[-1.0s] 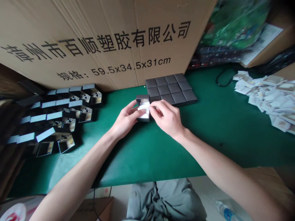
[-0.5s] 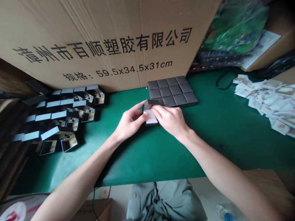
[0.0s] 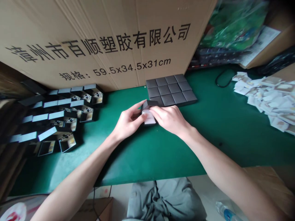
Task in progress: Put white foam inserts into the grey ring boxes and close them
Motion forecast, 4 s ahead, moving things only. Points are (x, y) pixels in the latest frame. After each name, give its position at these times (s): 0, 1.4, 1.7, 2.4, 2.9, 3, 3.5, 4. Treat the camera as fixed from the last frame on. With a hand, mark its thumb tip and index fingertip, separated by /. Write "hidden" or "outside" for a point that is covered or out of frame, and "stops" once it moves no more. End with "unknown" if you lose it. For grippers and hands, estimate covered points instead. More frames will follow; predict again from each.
white foam insert: (149, 120) (149, 121) (149, 122) (149, 123) (146, 120) (145, 118) (143, 120) (142, 121)
left hand: (149, 114)/(146, 101) (149, 111)/(149, 107) (150, 112)/(149, 107) (151, 114)/(151, 109) (147, 111)/(147, 105) (145, 110)/(143, 103) (145, 110)/(143, 106) (142, 110)/(144, 108)
right hand: (153, 111)/(152, 112) (152, 111)/(148, 111) (151, 112)/(150, 115) (150, 113)/(150, 115) (152, 112)/(149, 113) (153, 112)/(151, 113) (147, 116)/(144, 113) (146, 117)/(145, 116)

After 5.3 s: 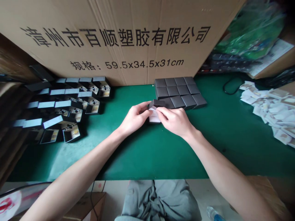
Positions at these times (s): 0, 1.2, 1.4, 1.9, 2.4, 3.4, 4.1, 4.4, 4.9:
grey hinged ring box: (154, 111) (153, 109) (154, 108) (154, 107) (153, 104) (141, 102) (154, 114) (155, 115) (157, 116)
white foam insert: (154, 118) (152, 116) (155, 114) (159, 114) (157, 112) (160, 118) hidden hidden hidden
left hand: (154, 111)/(157, 103) (152, 108)/(152, 102) (154, 106)/(150, 102) (157, 113)/(153, 99) (152, 108)/(153, 99) (129, 86)/(145, 93) (158, 111)/(153, 106) (158, 116)/(155, 107) (160, 121)/(159, 112)
right hand: (159, 111)/(158, 114) (155, 112)/(155, 112) (154, 113)/(155, 111) (153, 114)/(156, 112) (151, 115)/(154, 107) (154, 119)/(154, 113) (158, 113)/(155, 110) (158, 114)/(155, 114) (158, 116)/(155, 116)

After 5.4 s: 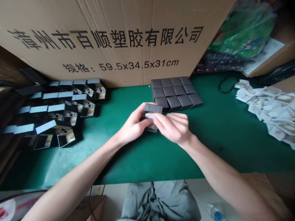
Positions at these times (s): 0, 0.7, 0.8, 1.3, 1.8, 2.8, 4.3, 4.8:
left hand: (155, 119)/(157, 108) (152, 120)/(153, 109) (152, 119)/(152, 109) (153, 120)/(153, 112) (152, 121)/(153, 112) (153, 119)/(152, 111) (150, 120)/(154, 105) (148, 120)/(154, 106)
right hand: (154, 118)/(152, 117) (155, 120)/(149, 116) (155, 119)/(148, 115) (154, 121)/(147, 117) (152, 119)/(146, 115) (154, 114)/(148, 109) (152, 114)/(149, 110) (150, 114)/(151, 116)

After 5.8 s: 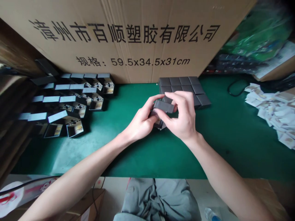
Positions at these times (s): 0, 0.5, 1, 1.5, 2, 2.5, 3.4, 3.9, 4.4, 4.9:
grey hinged ring box: (161, 112) (163, 116) (161, 117) (162, 117) (158, 108) (160, 107) (160, 107) (162, 108) (162, 107) (160, 104)
left hand: (157, 117)/(163, 97) (157, 120)/(165, 96) (155, 120)/(165, 101) (158, 123)/(168, 103) (155, 110)/(160, 97) (150, 109)/(159, 98) (150, 109)/(161, 98) (152, 110)/(162, 101) (153, 109)/(162, 98) (158, 105)/(158, 94)
right hand: (160, 108)/(164, 95) (164, 108)/(162, 107) (166, 109)/(159, 101) (167, 109)/(156, 104) (170, 109)/(163, 103) (170, 107)/(162, 101) (167, 108)/(159, 97) (167, 109)/(160, 97) (168, 108)/(160, 97) (164, 107)/(165, 90)

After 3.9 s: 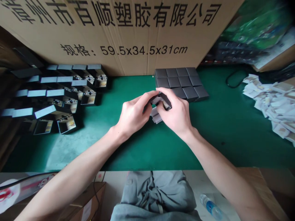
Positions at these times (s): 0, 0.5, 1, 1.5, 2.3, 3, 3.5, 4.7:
grey hinged ring box: (157, 101) (157, 100) (155, 97) (151, 95) (138, 91) (136, 88) (137, 89) (144, 91)
white foam insert: (156, 115) (156, 115) (156, 115) (156, 115) (155, 115) (149, 115) (145, 112) (154, 101)
left hand: (147, 103)/(157, 94) (148, 102)/(157, 91) (153, 97)/(153, 86) (148, 84)/(153, 92) (133, 84)/(142, 87) (129, 85)/(140, 85) (130, 85)/(141, 86) (136, 85)/(143, 89)
right hand: (163, 102)/(155, 90) (163, 101)/(155, 89) (159, 100)/(160, 81) (160, 100)/(161, 82) (153, 114)/(147, 111) (145, 118)/(143, 114) (142, 118)/(144, 107) (157, 107)/(150, 97)

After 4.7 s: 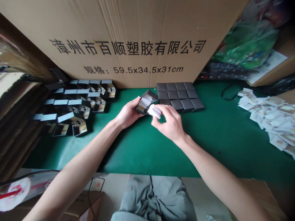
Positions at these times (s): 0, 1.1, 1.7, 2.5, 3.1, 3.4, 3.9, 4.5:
grey hinged ring box: (147, 102) (146, 102) (146, 103) (145, 103) (148, 105) (150, 105) (152, 108) (153, 107)
white foam insert: (154, 111) (155, 115) (155, 114) (154, 117) (160, 109) (159, 112) (158, 111) (157, 111)
left hand: (141, 97)/(146, 101) (139, 99)/(147, 100) (140, 98)/(147, 101) (139, 98)/(146, 101) (142, 101)/(149, 100) (146, 103)/(150, 102) (149, 106)/(153, 103) (149, 105)/(152, 103)
right hand: (157, 116)/(152, 108) (154, 117)/(150, 113) (152, 117)/(151, 114) (154, 113)/(155, 114) (157, 111)/(157, 109) stops

